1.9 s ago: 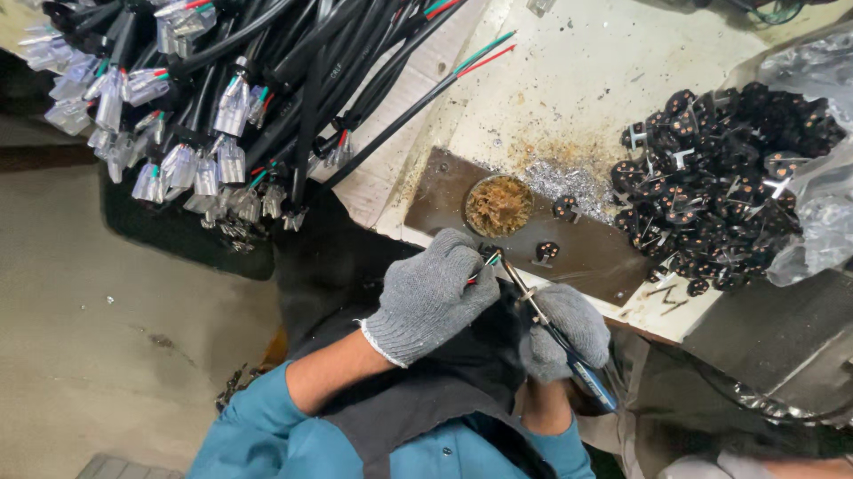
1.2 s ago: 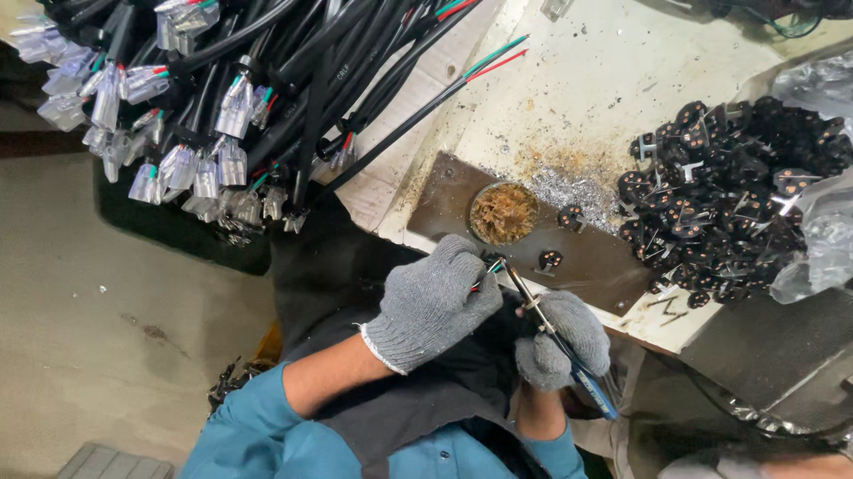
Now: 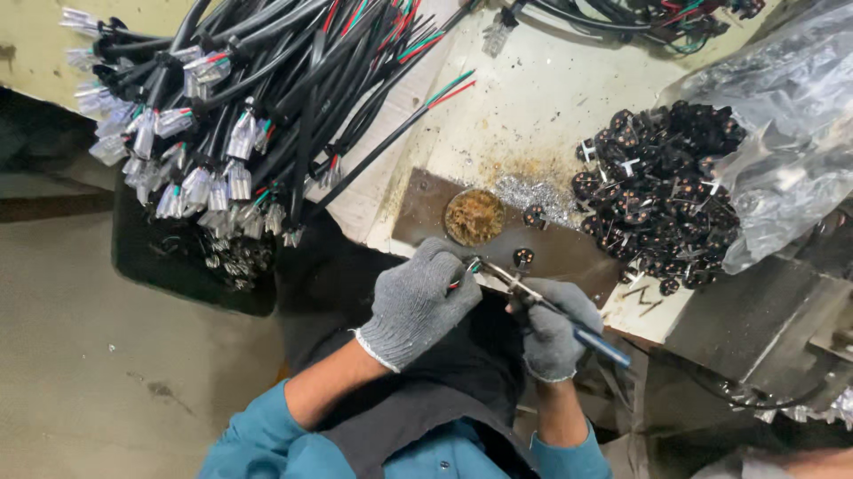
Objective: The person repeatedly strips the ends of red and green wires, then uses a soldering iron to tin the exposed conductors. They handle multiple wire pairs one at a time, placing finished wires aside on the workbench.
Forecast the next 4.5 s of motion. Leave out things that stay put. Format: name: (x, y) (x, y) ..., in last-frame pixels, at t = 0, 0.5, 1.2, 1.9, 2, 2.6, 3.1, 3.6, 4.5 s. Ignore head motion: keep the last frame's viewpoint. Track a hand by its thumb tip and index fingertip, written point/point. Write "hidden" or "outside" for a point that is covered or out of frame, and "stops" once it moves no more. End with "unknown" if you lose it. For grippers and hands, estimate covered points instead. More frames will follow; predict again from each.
blue-handled soldering iron: (557, 314) (589, 306) (538, 298) (572, 327) (568, 345) (585, 342) (566, 325) (551, 298) (501, 293)
black cable with red and green wires: (457, 281) (462, 277) (436, 268) (458, 284) (457, 284) (452, 285) (470, 300) (464, 291) (456, 263)
small round black connector: (473, 263) (475, 261) (451, 250) (471, 265) (472, 265) (473, 266) (478, 279) (462, 270) hidden
left hand: (478, 279)/(458, 275) (477, 276)/(459, 276) (453, 263)/(434, 264) (471, 282)/(452, 281) (472, 281)/(452, 280) (471, 283)/(452, 274) (467, 318)/(464, 298) (462, 311)/(457, 301) (453, 274)/(458, 268)
right hand: (532, 308)/(524, 289) (576, 280)/(548, 270) (540, 285)/(554, 274) (515, 305)/(521, 295) (499, 305)/(504, 293) (522, 324)/(518, 324) (509, 315)/(546, 307) (507, 288)/(534, 284) (485, 288)/(481, 270)

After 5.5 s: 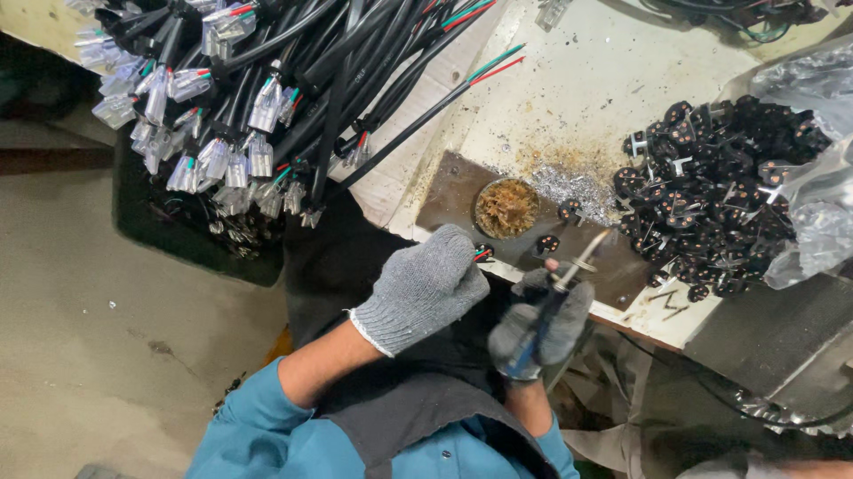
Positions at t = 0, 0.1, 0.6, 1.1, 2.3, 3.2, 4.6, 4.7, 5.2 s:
blue-handled soldering iron: (557, 298) (575, 337) (540, 336) (551, 328) (574, 308) (542, 329) (557, 310) (571, 311) (595, 293)
right hand: (561, 293)/(551, 269) (568, 316)/(561, 286) (525, 315)/(528, 297) (536, 310)/(535, 290) (565, 301)/(555, 279) (528, 303)/(524, 289) (545, 301)/(537, 279) (573, 309)/(566, 285) (568, 271)/(555, 264)

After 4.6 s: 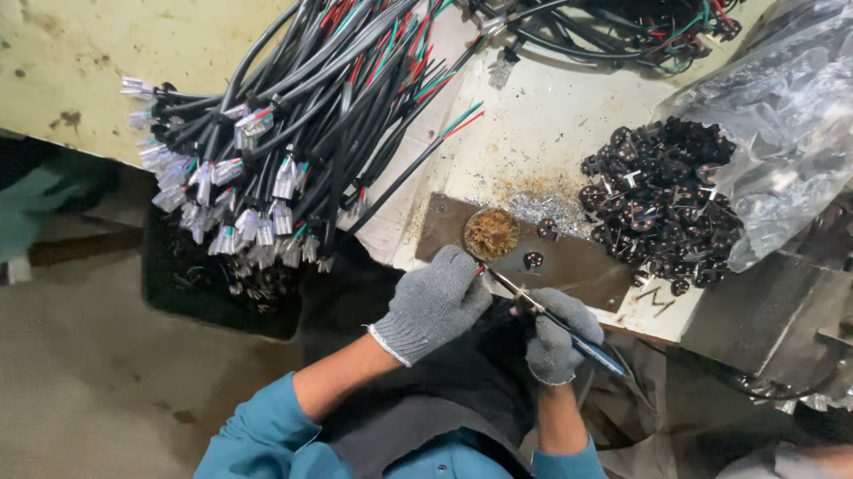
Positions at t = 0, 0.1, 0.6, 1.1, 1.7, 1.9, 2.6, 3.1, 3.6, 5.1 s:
blue-handled soldering iron: (557, 321) (569, 319) (588, 300) (631, 286) (614, 204) (614, 188) (664, 294) (628, 347) (582, 355) (541, 285)
black cable with red and green wires: (477, 271) (479, 273) (474, 273) (451, 271) (451, 268) (451, 266) (448, 268) (453, 270) stops
small round black connector: (481, 266) (484, 268) (479, 268) (459, 268) (457, 265) (458, 264) (456, 266) (459, 267) stops
pile of black connectors: (661, 202) (661, 202) (661, 202) (661, 202) (665, 206) (661, 203) (640, 215) stops
left hand: (483, 290)/(470, 278) (485, 288)/(470, 279) (480, 284)/(466, 276) (457, 281)/(442, 279) (457, 278)/(440, 277) (457, 277)/(440, 278) (455, 279)/(439, 277) (459, 278)/(442, 279) (461, 275)/(448, 277) (463, 275)/(448, 274)
right hand: (545, 314)/(535, 295) (570, 317)/(561, 296) (560, 283)/(548, 278) (591, 253)/(619, 237) (565, 194)/(620, 150) (571, 196)/(605, 151) (610, 270)/(693, 266) (604, 318)/(654, 318) (564, 314)/(584, 307) (529, 275)/(538, 252)

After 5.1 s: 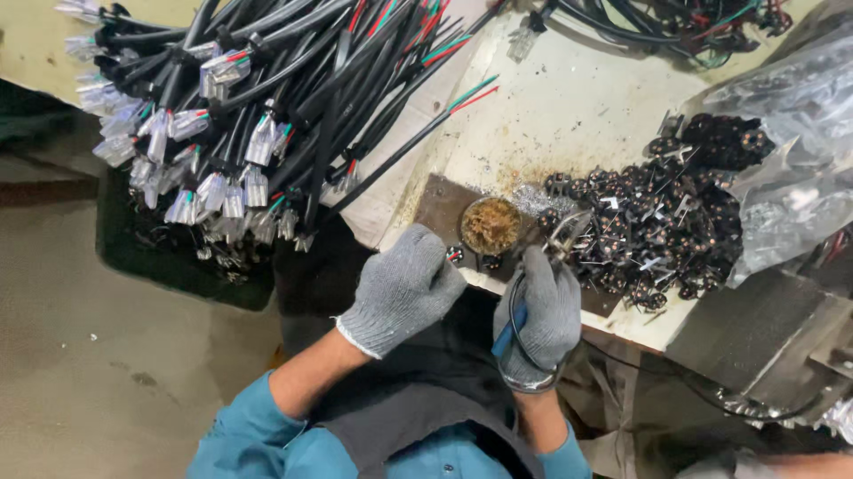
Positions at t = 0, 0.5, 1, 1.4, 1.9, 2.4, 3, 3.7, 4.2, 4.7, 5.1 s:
blue-handled soldering iron: (533, 282) (520, 288) (553, 313) (553, 328) (548, 320) (565, 322) (533, 292) (638, 313) (557, 315) (545, 315) (534, 318)
black cable with red and green wires: (448, 259) (407, 329) hidden hidden hidden hidden hidden hidden hidden hidden hidden
black cable with red and green wires: (404, 150) (404, 150) (407, 154) (409, 156) (419, 258) (417, 259) (425, 290) (460, 308) (481, 313) (466, 318) (455, 330)
small round black connector: (454, 254) (435, 289) hidden hidden hidden hidden hidden hidden hidden hidden hidden
left hand: (452, 264)/(436, 263) (389, 333)/(411, 307) unknown
right hand: (521, 271)/(535, 248) (510, 274)/(520, 261) (541, 292)/(560, 274) (538, 310)/(533, 287) (538, 311)/(545, 286) (542, 308)/(550, 282) (496, 268)/(539, 245) (515, 323)/(572, 301) (506, 315)/(555, 283) (495, 311)/(547, 288) (487, 328)/(544, 288)

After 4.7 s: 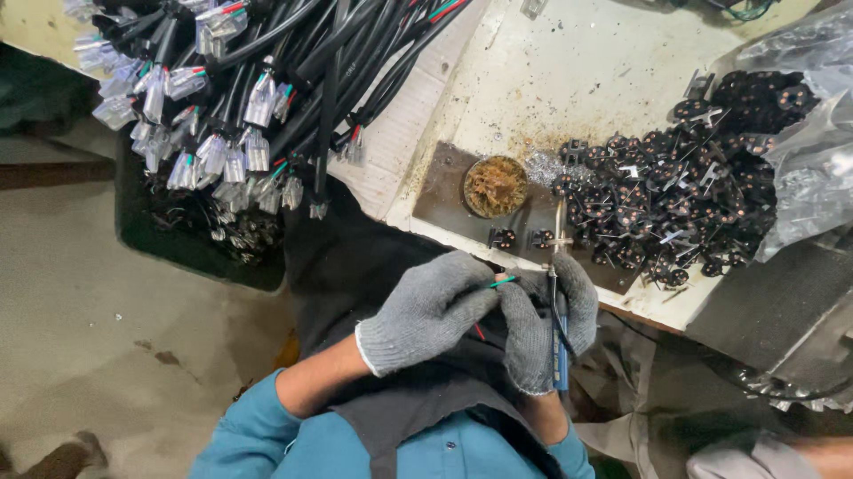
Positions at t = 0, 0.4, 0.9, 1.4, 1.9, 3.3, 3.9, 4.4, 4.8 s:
blue-handled soldering iron: (558, 293) (546, 295) (560, 291) (567, 280) (550, 285) (535, 278) (577, 321) (553, 323) (558, 325)
black cable with red and green wires: (476, 294) (465, 306) (472, 301) (437, 261) (463, 281) (458, 255) (450, 267) stops
small round black connector: (504, 238) (504, 238) (504, 238) (504, 238) (504, 238) (504, 238) (485, 233) stops
left hand: (485, 299)/(483, 281) (484, 297)/(487, 306) (476, 293)/(474, 290) (444, 243)/(445, 266) (470, 265)/(474, 273) (467, 242)/(461, 237) (477, 258)/(469, 250) stops
right hand: (506, 289)/(561, 266) (498, 305)/(558, 265) (510, 284)/(568, 256) (534, 262)/(569, 246) (496, 281)/(549, 255) (510, 255)/(525, 242) (561, 300)/(563, 273) (534, 307)/(544, 288) (534, 308)/(542, 294)

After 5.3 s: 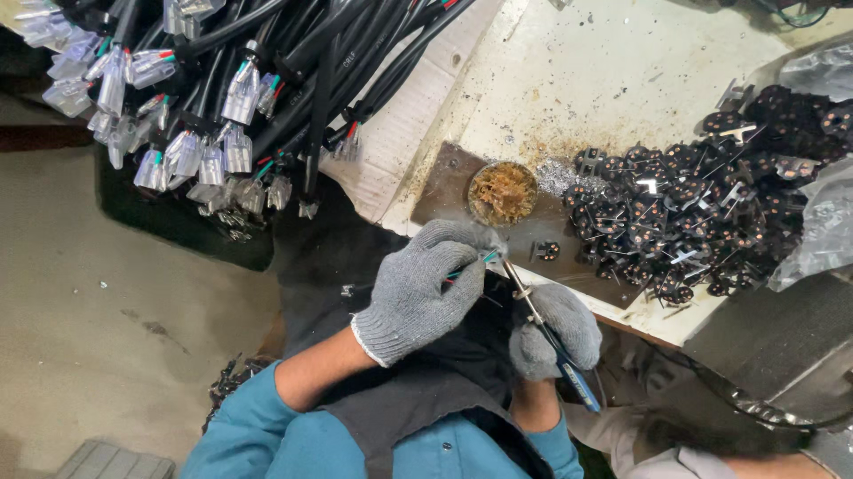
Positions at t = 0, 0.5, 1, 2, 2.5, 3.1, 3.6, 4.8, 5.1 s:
blue-handled soldering iron: (549, 335) (546, 331) (553, 331) (545, 331) (547, 330) (551, 325) (554, 324) (598, 310) (567, 274)
black cable with red and green wires: (450, 278) (450, 277) (453, 277) (459, 278) (461, 277) (463, 279) (466, 277) (435, 257) (435, 254)
small round black connector: (489, 250) (491, 247) (491, 246) (490, 247) (490, 247) (491, 248) (492, 248) (460, 229) (459, 226)
left hand: (481, 267)/(481, 257) (483, 266)/(477, 257) (483, 269)/(476, 255) (488, 274)/(473, 257) (488, 268)/(472, 257) (492, 271)/(472, 258) (493, 273)/(477, 256) (461, 249)/(446, 243) (458, 246)/(440, 239)
right hand: (525, 315)/(536, 295) (533, 318)/(540, 292) (542, 324)/(545, 292) (526, 310)/(533, 290) (530, 314)/(538, 288) (537, 317)/(542, 287) (539, 312)/(541, 285) (578, 274)/(603, 264) (541, 246)/(584, 238)

